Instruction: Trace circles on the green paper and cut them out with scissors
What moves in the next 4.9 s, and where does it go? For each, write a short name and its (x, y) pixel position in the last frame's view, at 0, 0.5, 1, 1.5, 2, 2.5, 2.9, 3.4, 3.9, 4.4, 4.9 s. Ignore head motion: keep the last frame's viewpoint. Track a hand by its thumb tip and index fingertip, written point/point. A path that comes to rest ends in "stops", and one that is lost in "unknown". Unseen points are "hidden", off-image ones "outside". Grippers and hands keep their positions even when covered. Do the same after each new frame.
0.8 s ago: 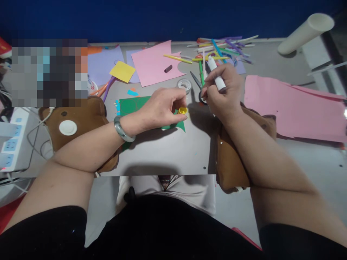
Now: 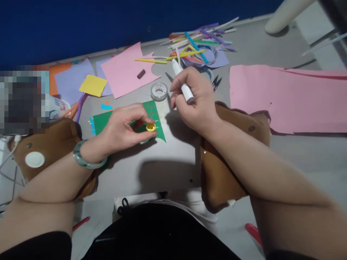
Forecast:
yellow glue stick with red cap: (151, 129) (151, 131) (149, 121) (152, 121) (156, 119) (156, 120) (157, 119) (159, 119) (157, 120) (160, 120) (161, 120)
white marker pen: (182, 82) (183, 86) (183, 84) (183, 83) (182, 81) (182, 79) (176, 83) (173, 86) (170, 92) (154, 102) (159, 96)
left hand: (159, 132)/(149, 128) (157, 136)/(154, 133) (158, 128)/(152, 121) (157, 127)/(154, 121) (156, 125)/(155, 120) (154, 123)/(154, 121) (153, 120)/(156, 119) (152, 119)/(156, 117) (151, 119)/(154, 120) (152, 122)/(160, 119) (153, 120)/(160, 118)
right hand: (166, 92)/(172, 93) (178, 100)/(174, 98) (173, 97)/(173, 97) (169, 95)/(172, 95) (176, 98)/(173, 92) (176, 95)/(173, 91) (168, 96)/(168, 95) (158, 95)/(163, 92) (156, 96)/(155, 90) (144, 119)/(153, 116) (147, 122)/(158, 115)

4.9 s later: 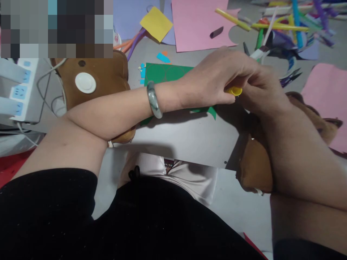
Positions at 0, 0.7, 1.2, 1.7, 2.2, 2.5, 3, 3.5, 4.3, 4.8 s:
white marker pen: (255, 58) (257, 56) (255, 56) (254, 65) (252, 71) (252, 80) (250, 103) (227, 126) (195, 120) (198, 124)
left hand: (223, 88)/(232, 89) (225, 89)/(226, 88) (223, 88)/(226, 87) (223, 93)/(227, 92) (225, 96)/(228, 92) (223, 97)/(227, 92) (220, 97)/(224, 92) (222, 98)/(225, 92) stops
right hand: (219, 88)/(220, 88) (219, 89)/(220, 87) (214, 90)/(221, 89) (220, 84)/(219, 82) (219, 80)/(223, 87) (227, 79)/(225, 89) (233, 96)/(230, 104) (215, 122)/(211, 120) (192, 121)/(191, 119) (199, 123)/(194, 121)

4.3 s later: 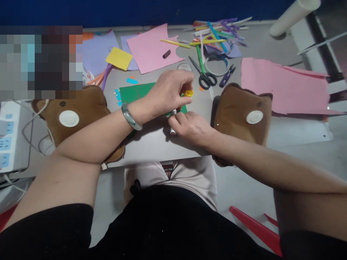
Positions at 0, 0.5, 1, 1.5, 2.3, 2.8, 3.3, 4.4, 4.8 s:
yellow glue stick with red cap: (188, 94) (188, 94) (188, 94) (188, 95) (193, 96) (192, 97) (193, 97) stops
white marker pen: (173, 123) (177, 125) (186, 124) (219, 100) (226, 94) stops
left hand: (186, 101)/(184, 94) (186, 101)/(184, 95) (190, 103)/(185, 96) (187, 101)/(183, 96) (200, 101)/(193, 97) (201, 104)/(192, 98) (199, 102)/(193, 100) (194, 104)/(192, 100) (191, 103)/(191, 99)
right hand: (171, 124)/(171, 123) (177, 124)/(173, 123) (184, 127)/(183, 125) (209, 97)/(208, 99) (222, 87)/(218, 92) (221, 87)/(218, 92) (223, 88)/(220, 92) (218, 93)/(220, 94) (218, 91)/(219, 92)

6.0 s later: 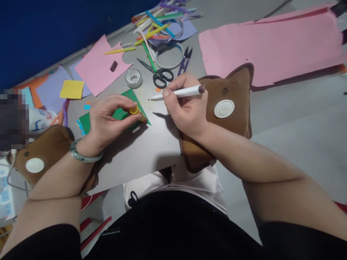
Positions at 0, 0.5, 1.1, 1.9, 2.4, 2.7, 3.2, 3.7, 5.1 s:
yellow glue stick with red cap: (136, 112) (136, 113) (137, 113) (146, 106) (147, 106) (147, 107) (146, 107) (146, 107) (143, 109)
white marker pen: (177, 94) (177, 93) (178, 93) (163, 143) (158, 136) (154, 135) (153, 136) (158, 129) (165, 112)
left hand: (142, 114)/(138, 111) (143, 115)/(139, 110) (143, 116)/(139, 111) (149, 111)/(145, 108) (146, 111)/(144, 111) (149, 110)/(144, 110) (147, 111)/(144, 111) (146, 112)/(145, 111) (146, 114)/(142, 112)
right hand: (162, 86)/(165, 96) (160, 86)/(165, 95) (160, 85)/(166, 94) (154, 142)/(155, 146) (153, 136)/(155, 137) (151, 134)/(153, 138) (149, 135)/(154, 139) (151, 128)/(153, 131) (151, 115)/(162, 113)

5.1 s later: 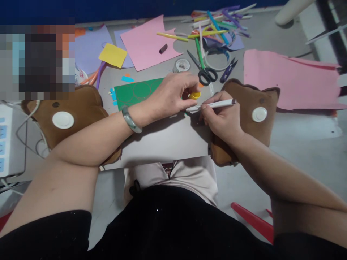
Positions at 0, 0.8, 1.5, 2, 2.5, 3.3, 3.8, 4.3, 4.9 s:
yellow glue stick with red cap: (195, 96) (195, 96) (195, 96) (195, 96) (195, 96) (151, 29) outside outside (130, 64)
white marker pen: (212, 105) (218, 97) (202, 79) (209, 80) (213, 81) (235, 29) (228, 45) (227, 41) (205, 57)
left hand: (194, 102)/(193, 99) (194, 102)/(194, 99) (192, 101)/(195, 98) (193, 102)/(193, 98) (192, 101)/(196, 97) (163, 18)/outside (130, 11)/(122, 5) outside (148, 41)/(137, 46)
right hand: (196, 104)/(205, 106) (198, 95)/(207, 98) (179, 91)/(195, 89) (194, 90)/(197, 89) (199, 90)/(201, 90) (231, 20)/(236, 25) (213, 33)/(215, 35) (204, 51)/(215, 37) (186, 69)/(192, 56)

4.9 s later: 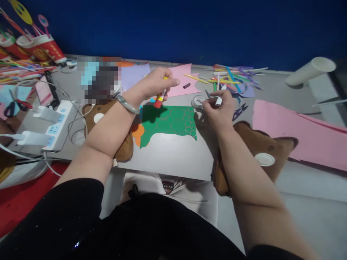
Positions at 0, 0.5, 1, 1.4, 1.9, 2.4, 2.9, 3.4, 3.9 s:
yellow glue stick with red cap: (162, 94) (163, 100) (166, 104) (168, 93) (169, 90) (162, 77) (166, 85) (163, 85) (163, 84)
white marker pen: (220, 100) (217, 100) (216, 101) (214, 102) (220, 102) (255, 100) stops
green paper with traced circles: (168, 121) (168, 121) (168, 125) (179, 111) (183, 108) (218, 76) (225, 71) (226, 70) (223, 71)
left hand: (179, 83)/(169, 84) (159, 111)/(162, 106) (161, 113)/(167, 108) (166, 103)/(170, 97) (168, 100)/(173, 94) (179, 80)/(173, 76) (185, 89)/(171, 90) (178, 89)/(173, 89) (180, 79)/(172, 87)

